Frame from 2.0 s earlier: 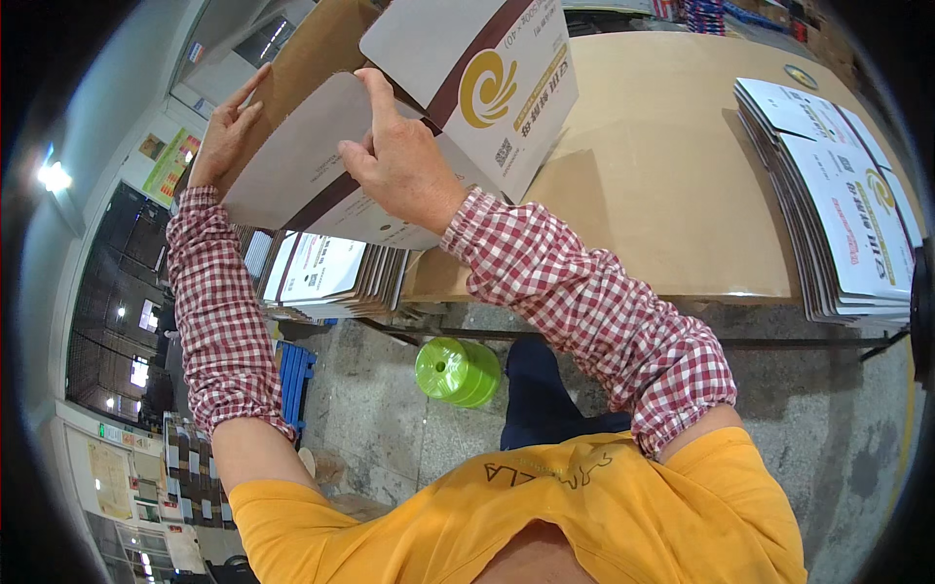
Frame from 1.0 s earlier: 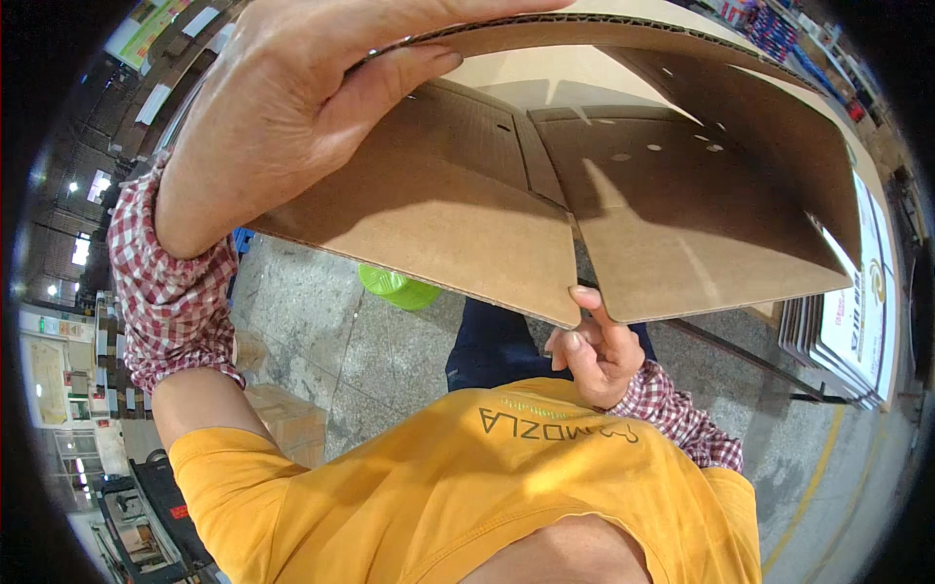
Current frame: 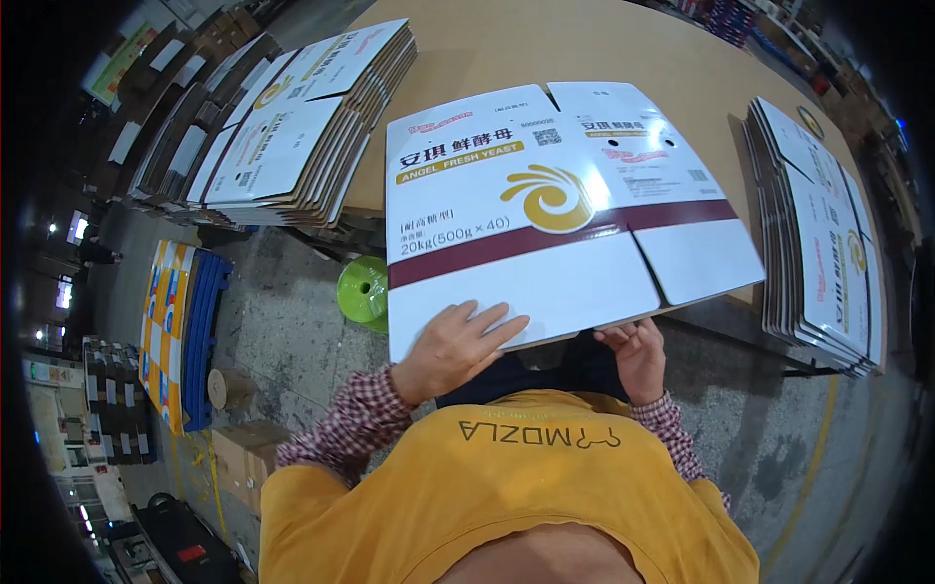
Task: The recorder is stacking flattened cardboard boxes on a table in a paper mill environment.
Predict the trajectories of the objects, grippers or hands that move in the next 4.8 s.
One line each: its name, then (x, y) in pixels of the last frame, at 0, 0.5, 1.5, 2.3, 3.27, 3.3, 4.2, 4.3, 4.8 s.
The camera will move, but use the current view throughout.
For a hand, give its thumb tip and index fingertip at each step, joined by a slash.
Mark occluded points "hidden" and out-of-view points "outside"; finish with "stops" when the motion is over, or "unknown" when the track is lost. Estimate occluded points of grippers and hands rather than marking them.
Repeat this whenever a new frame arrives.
white printed cardboard yeast box: (562, 212) (475, 250) (361, 95) (312, 156) (269, 177) (266, 178) (229, 209) (221, 216) (303, 231)
left hand: (495, 348)/(524, 321) (404, 324)/(401, 280) (201, 221)/(200, 211) (272, 237)/(278, 231) (291, 275)/(290, 264) (295, 276)/(293, 265) (290, 283)/(287, 272) (291, 294)/(288, 281) (346, 303)/(344, 279)
right hand: (647, 324)/(623, 308) (648, 303)/(629, 309) (583, 302)/(568, 305) (575, 318)/(562, 322) (637, 297)/(628, 299) (635, 296)/(626, 298) (593, 264)/(585, 264) (583, 238)/(572, 234) (477, 186)/(468, 147)

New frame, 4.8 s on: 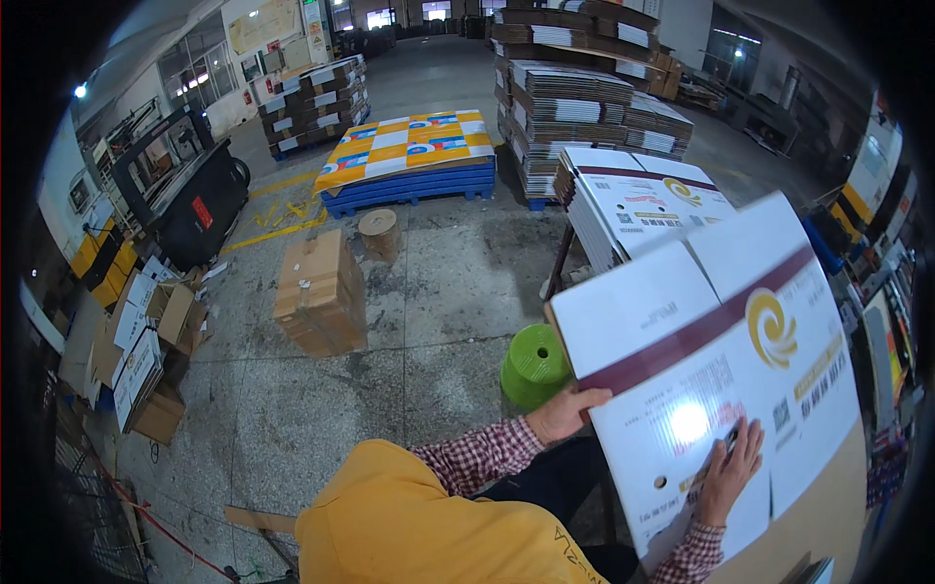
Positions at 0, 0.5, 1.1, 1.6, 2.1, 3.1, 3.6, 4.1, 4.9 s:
white printed cardboard yeast box: (716, 387) (697, 452) (699, 425) (701, 247) (682, 270) stops
white printed cardboard yeast box: outside outside outside outside outside outside outside outside (727, 491)
left hand: (607, 393)/(620, 378) (621, 439)/(633, 426) (615, 392)/(626, 380) (620, 252)/(623, 246) (573, 249)/(578, 254) (670, 546)/(669, 554) (596, 527)/(637, 510) (656, 534)/(689, 522) (712, 342)/(731, 371)
right hand: (720, 444)/(743, 421) (701, 483)/(719, 473) (752, 523)/(764, 509) (741, 565)/(748, 552) outside outside outside outside (630, 560)/(658, 533)

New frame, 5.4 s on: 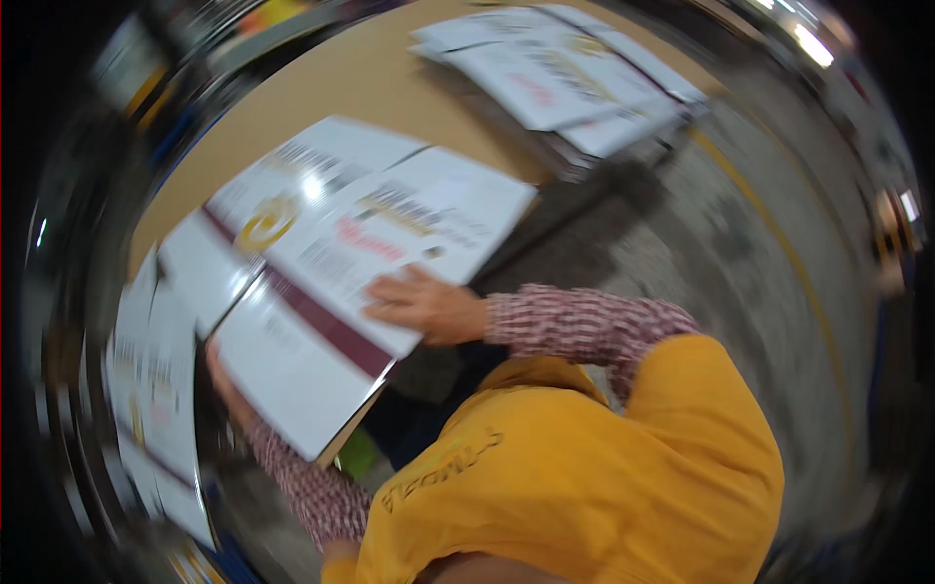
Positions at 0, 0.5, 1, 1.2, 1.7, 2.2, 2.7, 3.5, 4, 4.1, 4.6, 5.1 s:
white printed cardboard yeast box: (336, 263) (360, 219) (389, 177) (396, 185) (392, 184) (375, 192) (386, 356) stops
left hand: (218, 348)/(227, 327) (230, 336)/(235, 333) (359, 265)/(351, 240) (362, 271)/(359, 247) (367, 289)/(366, 262) (351, 250)/(356, 245) (649, 203)/(658, 193) (787, 375)/(789, 380) (769, 447)/(770, 452) (765, 457)/(766, 462) (750, 489)/(750, 489) (743, 498)/(738, 494)
right hand: (418, 324)/(373, 311) (387, 355)/(357, 319) (423, 329)/(421, 316) (494, 294)/(497, 279) (604, 430)/(604, 431) (573, 445)/(574, 448) (627, 423)/(622, 422) (566, 455)/(559, 456) (548, 452)/(542, 446) (534, 446)/(528, 444) (520, 441)/(504, 443) (538, 473)/(539, 469)

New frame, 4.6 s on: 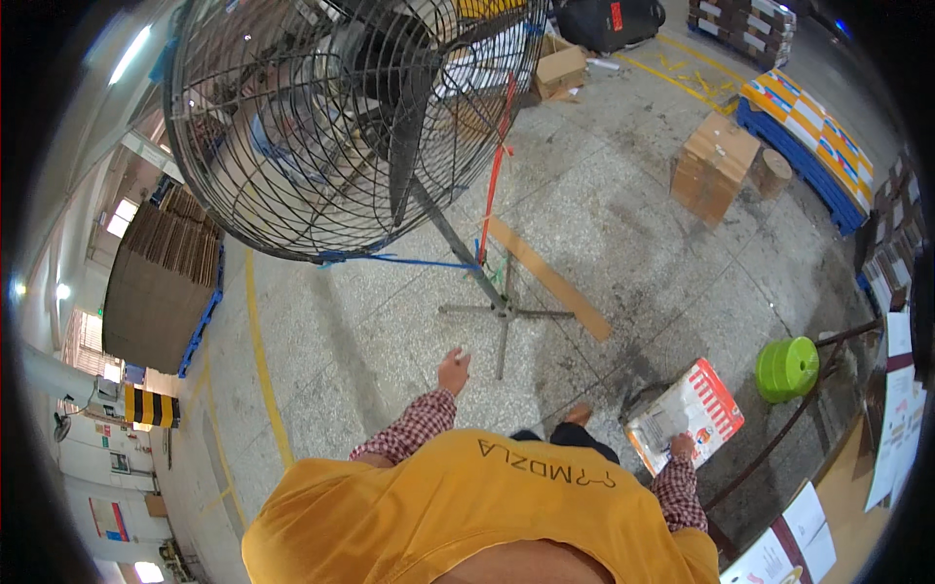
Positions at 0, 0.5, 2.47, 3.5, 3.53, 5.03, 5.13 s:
left hand: (469, 357)/(461, 349) (481, 352)/(480, 352) (490, 368)/(487, 372) (573, 328)/(570, 332) (577, 326)/(573, 331) (652, 226)/(646, 227) (675, 213)/(678, 220)
right hand: (673, 438)/(681, 433) (664, 410)/(660, 411) (656, 368)/(655, 368) (668, 447)/(667, 447) (670, 448)/(669, 448) (785, 351)/(778, 351) (819, 349)/(809, 349)

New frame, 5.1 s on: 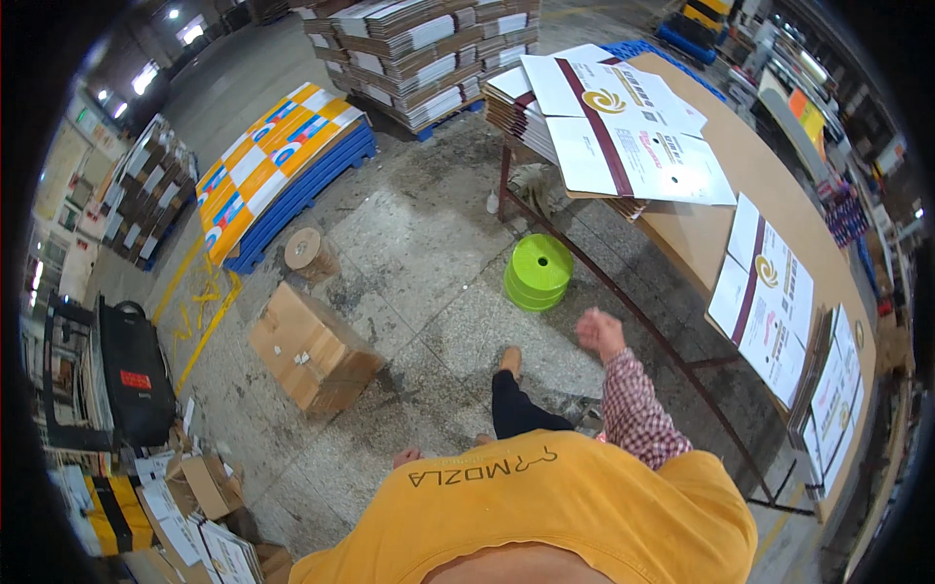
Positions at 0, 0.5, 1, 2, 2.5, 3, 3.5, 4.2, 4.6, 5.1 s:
white printed cardboard yeast box: (625, 131) (628, 132) (624, 128) (605, 129) (603, 137) (599, 135) (598, 134) (609, 97) (642, 84) (672, 70)
left hand: (413, 460)/(418, 453) (423, 302)/(425, 304) (505, 198)/(512, 206) (535, 155)/(541, 162) (542, 162)/(548, 169) (539, 166)/(546, 169) (556, 180)/(564, 184) (587, 125)/(594, 120) (597, 102)/(609, 98) (619, 84)/(629, 84)
right hand: (594, 310)/(585, 316) (624, 210)/(608, 213) (610, 192)/(606, 191) (617, 228)/(612, 228) (656, 233)/(654, 232) (570, 229)/(594, 195) (578, 229)/(593, 199) (656, 163)/(653, 137) (733, 89)/(739, 83) (761, 83)/(764, 78)

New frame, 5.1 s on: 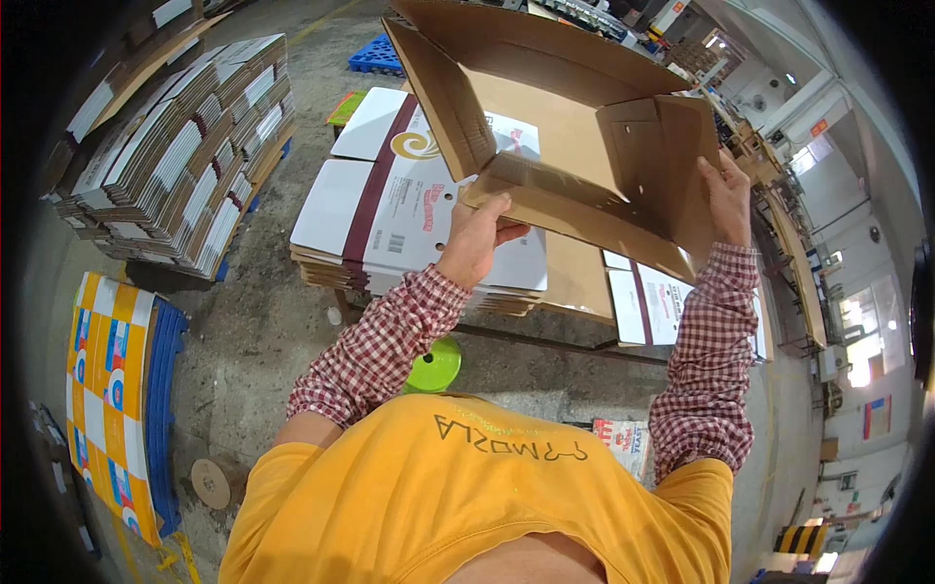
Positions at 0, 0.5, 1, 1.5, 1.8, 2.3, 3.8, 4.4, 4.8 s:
white printed cardboard yeast box: (555, 131) (465, 229) (453, 204) stops
white printed cardboard yeast box: (657, 299) (657, 299) (657, 299) (661, 264) (686, 262) (770, 340) (781, 382) (702, 280) (703, 283)
left hand: (506, 197)/(512, 185) (435, 286)/(445, 278) (367, 268)/(381, 262) (361, 356)/(382, 356) (525, 390)/(521, 393) (604, 298)/(612, 301) (633, 278)/(637, 279) (657, 305)/(650, 303) (679, 311)/(665, 304)
right hand: (702, 157)/(698, 139) (593, 308)/(591, 306) (524, 286)/(524, 284) (630, 337)/(621, 349) (634, 327)/(630, 329) (636, 383)/(624, 375) (637, 321)/(645, 322) (734, 342)/(736, 333) (746, 351)/(740, 352)

